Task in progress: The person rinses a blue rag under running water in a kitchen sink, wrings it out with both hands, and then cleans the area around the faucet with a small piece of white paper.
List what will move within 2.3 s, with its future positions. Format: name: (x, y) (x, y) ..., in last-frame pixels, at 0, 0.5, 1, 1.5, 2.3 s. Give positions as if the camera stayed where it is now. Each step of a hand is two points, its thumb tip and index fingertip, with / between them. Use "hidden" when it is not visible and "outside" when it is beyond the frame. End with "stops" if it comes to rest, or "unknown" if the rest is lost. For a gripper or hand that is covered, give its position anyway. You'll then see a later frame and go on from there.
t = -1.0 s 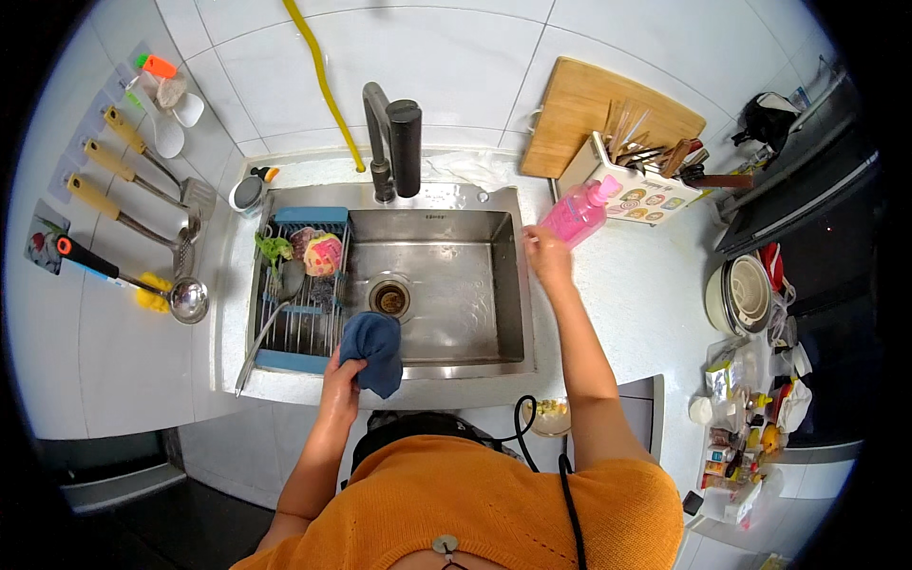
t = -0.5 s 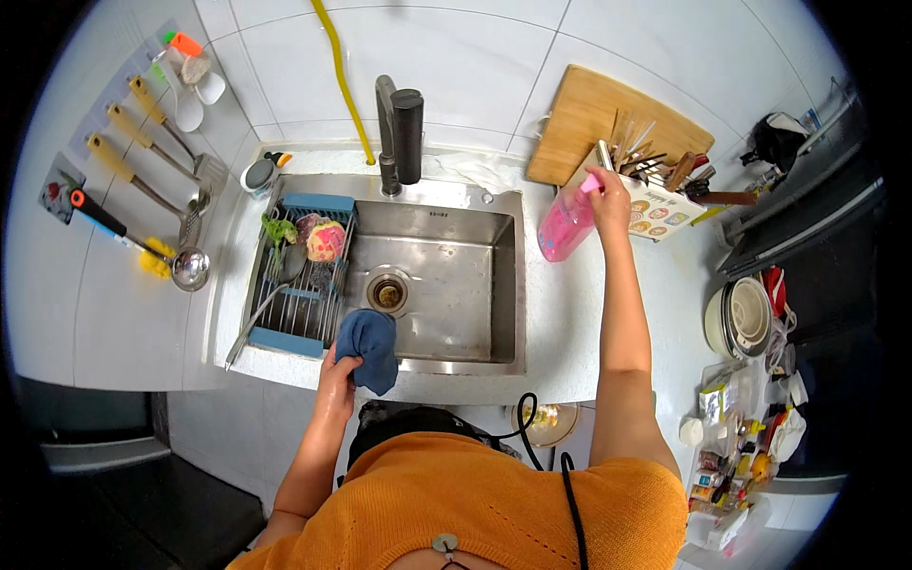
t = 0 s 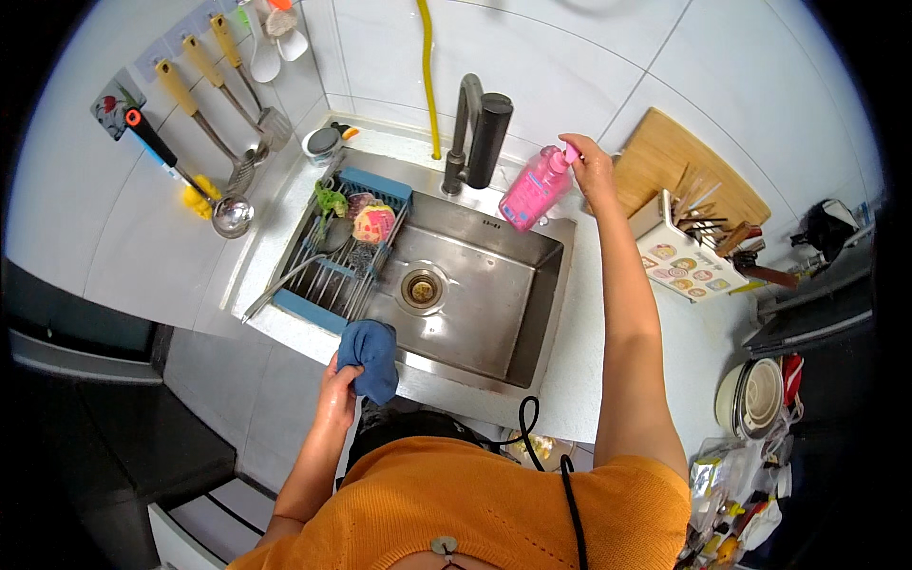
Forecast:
blue rag: (369, 358) (366, 352) (375, 357) (337, 354) (165, 447)
left hand: (359, 370)/(359, 343) (357, 364)/(355, 337) (364, 368)/(364, 340) (327, 367)/(331, 341) (161, 458)/(168, 445)
right hand: (576, 156)/(566, 138) (565, 137)/(556, 121) (569, 153)/(572, 120) (493, 332)/(501, 309) (153, 436)/(147, 428)

